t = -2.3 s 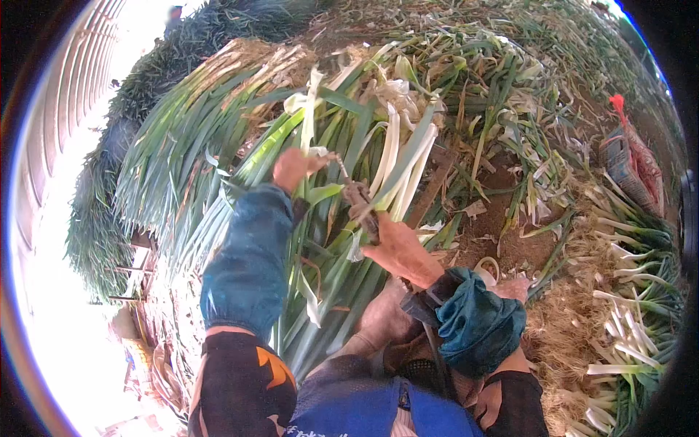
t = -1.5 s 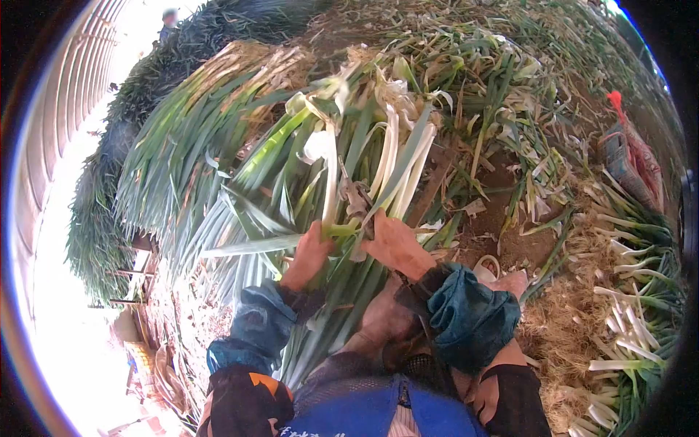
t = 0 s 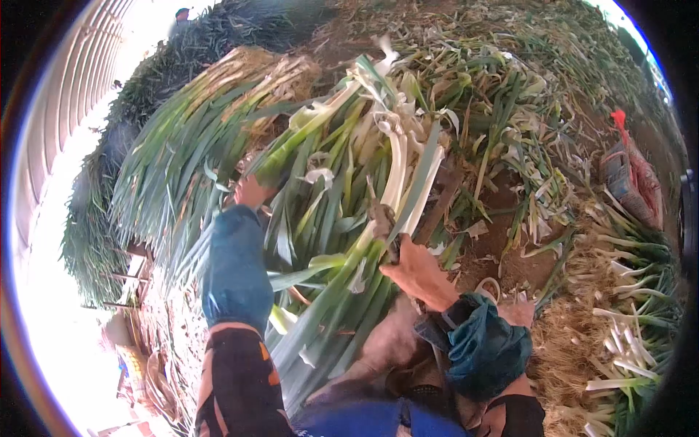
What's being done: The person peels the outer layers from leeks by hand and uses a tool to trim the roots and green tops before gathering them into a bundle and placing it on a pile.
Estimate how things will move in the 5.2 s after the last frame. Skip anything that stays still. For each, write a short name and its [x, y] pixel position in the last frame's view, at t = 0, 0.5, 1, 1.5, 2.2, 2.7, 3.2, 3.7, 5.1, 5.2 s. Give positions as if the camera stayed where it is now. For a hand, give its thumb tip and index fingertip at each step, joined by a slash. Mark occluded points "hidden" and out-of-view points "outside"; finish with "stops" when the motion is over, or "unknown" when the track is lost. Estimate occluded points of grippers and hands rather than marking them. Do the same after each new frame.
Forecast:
metal peeling tool with hose: [382, 221] [358, 229] [374, 221] [372, 233] [390, 208] [495, 217] hidden hidden hidden hidden
bundle of peeled leeks: [390, 213] [390, 213] [390, 213] [390, 213] [390, 213] [390, 213] [390, 213] [385, 230] [360, 232] [361, 233]
single leek: [278, 151] [310, 194] [337, 176] [329, 233] [343, 254] [378, 219] [381, 216] hidden hidden hidden
left hand: [268, 190]/[248, 171] [299, 244]/[284, 223] [339, 196]/[329, 177] [325, 262]/[315, 234] [337, 282]/[328, 257] [381, 235]/[369, 221] [389, 234]/[385, 230] [398, 226]/[400, 218] [365, 222]/[365, 215] [365, 221]/[366, 216]
right hand: [387, 267]/[402, 251] [369, 279]/[385, 258] [382, 271]/[400, 255] [380, 277]/[398, 259] [388, 248]/[406, 232] [480, 232]/[482, 234] [447, 239]/[443, 244] [405, 233]/[399, 228] [380, 215]/[399, 223] [381, 218]/[406, 225]

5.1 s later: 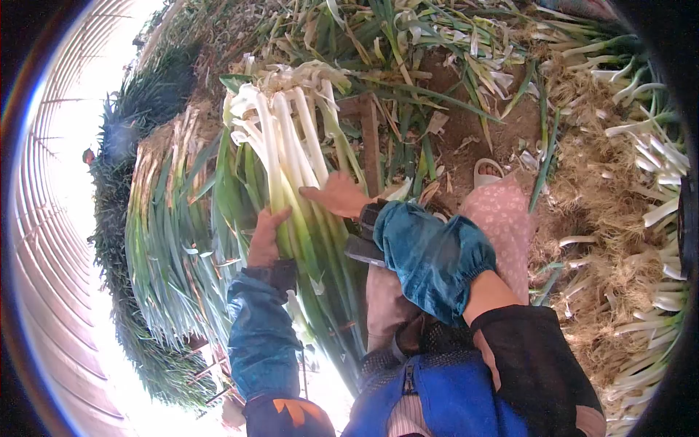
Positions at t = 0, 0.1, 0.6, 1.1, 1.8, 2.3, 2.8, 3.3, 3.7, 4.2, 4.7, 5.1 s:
bundle of peeled leeks: [308, 213] [308, 213] [301, 212] [223, 278] [447, 257] [452, 265] [456, 268] [464, 264] [466, 268] [469, 268] [469, 272] [469, 264]
stripped leek skins and leaves: hidden hidden hidden hidden [370, 159] [414, 108] [401, 141] [457, 29] [415, 127] outside hidden hidden
left hand: [288, 209]/[292, 201] [289, 209]/[294, 201] [281, 212]/[285, 203] [191, 291]/[203, 266] [441, 286]/[421, 264] [441, 296]/[426, 271] [434, 297]/[428, 241] [442, 296]/[429, 264] [440, 294]/[427, 267] [444, 297]/[437, 256] [443, 297]/[444, 253] [448, 289]/[442, 218]
right hand: [302, 191]/[336, 179] [305, 192]/[343, 177] [311, 198]/[301, 188] [208, 274]/[200, 266] [534, 164]/[545, 74] [480, 72]/[478, 64] [479, 151]/[487, 125] [450, 18]/[448, 5] [457, 132]/[456, 122] outside [552, 195]/[553, 189] [542, 58]/[544, 57]

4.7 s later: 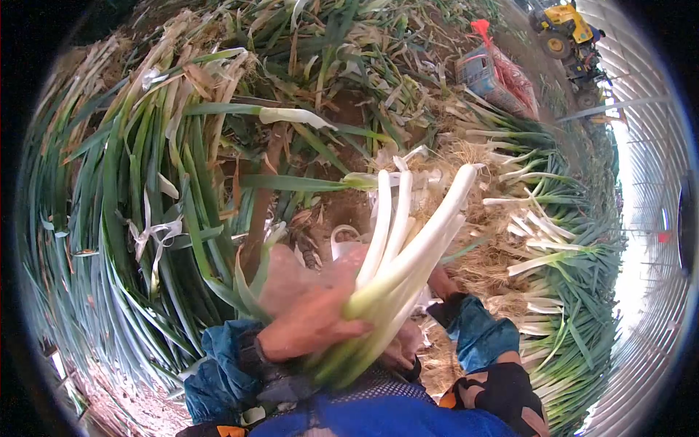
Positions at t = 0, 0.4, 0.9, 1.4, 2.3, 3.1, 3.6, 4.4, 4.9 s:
bundle of peeled leeks: [380, 304] [384, 296] [383, 293] [374, 297] [370, 294] [365, 301] [366, 295] stops
left hand: [371, 326]/[362, 285] [371, 319]/[369, 252] [368, 333]/[374, 271] [362, 319]/[366, 272] [347, 318]/[350, 270] [350, 320]/[352, 261] [346, 318]/[348, 277] [355, 323]/[358, 281] [360, 321]/[358, 269]
right hand: [435, 244]/[436, 240] [467, 138]/[469, 137] [417, 180]/[422, 179] [500, 133]/[506, 108] [485, 137]/[499, 121] [475, 170]/[479, 167] [407, 213]/[414, 205] [402, 214]/[408, 202] [453, 161]/[456, 154]

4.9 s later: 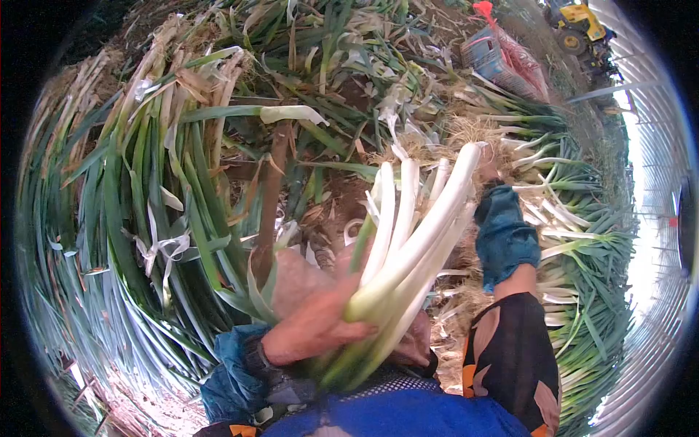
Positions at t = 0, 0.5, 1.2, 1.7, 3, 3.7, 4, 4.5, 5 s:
bundle of peeled leeks: [382, 300] [396, 309] [385, 309] [433, 366] [419, 344] [422, 339] [440, 346] [453, 325] [438, 360]
left hand: [375, 331]/[371, 276] [382, 333]/[377, 286] [379, 335]/[369, 264] [410, 369]/[406, 314] [380, 342]/[385, 307] [382, 331]/[383, 299] [398, 332]/[395, 301] [514, 429]/[515, 409] [421, 386]/[434, 373]
right hand: [466, 152]/[468, 143] [423, 143]/[434, 127] [385, 203]/[347, 193] [411, 148]/[413, 142] [479, 226]/[473, 212] [522, 238]/[548, 192] [418, 295]/[426, 281] [435, 283]/[439, 269] [443, 303]/[447, 281]

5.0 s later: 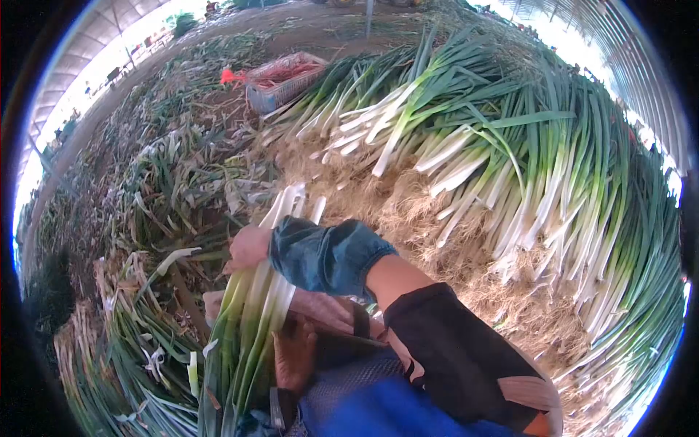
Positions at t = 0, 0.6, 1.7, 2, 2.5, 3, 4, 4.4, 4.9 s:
bundle of peeled leeks: [251, 306] [208, 324] [452, 24] [452, 101] [433, 106] stops
left hand: [272, 334]/[285, 319] [232, 282]/[244, 271] [437, 43]/[436, 41] [383, 191]/[380, 179] [219, 221]/[221, 220] [188, 318]/[189, 312] [181, 346]/[176, 344] [203, 347]/[198, 342] [192, 334]/[185, 325]
right hand: [227, 273]/[247, 260] [240, 318]/[236, 295] [452, 41]/[459, 39] [446, 120]/[460, 127] [425, 124]/[433, 121] [368, 257]/[371, 256] [273, 314]/[273, 309] [270, 271]/[270, 266] [207, 149]/[211, 148]

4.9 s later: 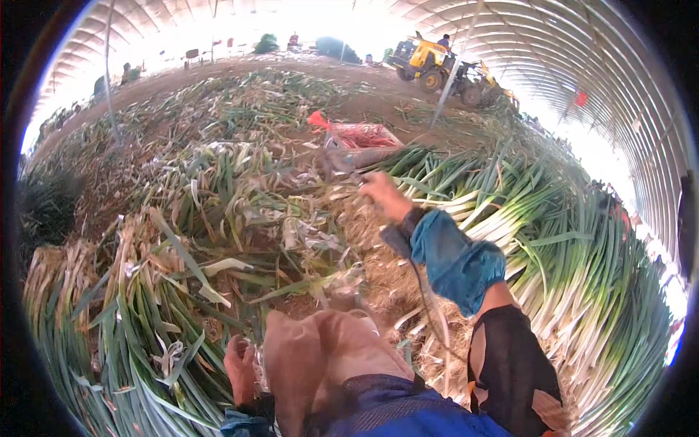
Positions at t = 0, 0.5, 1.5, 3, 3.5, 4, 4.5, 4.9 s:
metal peeling tool with hose: hidden [207, 348] [218, 361] [198, 267] [215, 261] [199, 329] [197, 306] [197, 305]
left hand: [251, 349]/[243, 338] [174, 362]/[192, 349] [192, 354]/[204, 346] [272, 346]/[263, 338] [288, 325]/[287, 317] [220, 365]/[221, 360] [182, 314]/[175, 309] [192, 326]/[188, 325]
right hand: [360, 191]/[358, 192] [284, 351]/[267, 340] [241, 394]/[230, 367] [195, 286]/[200, 284] [213, 279]/[218, 282] [215, 349]/[217, 334] [205, 325]/[209, 313] [209, 322]/[212, 312]

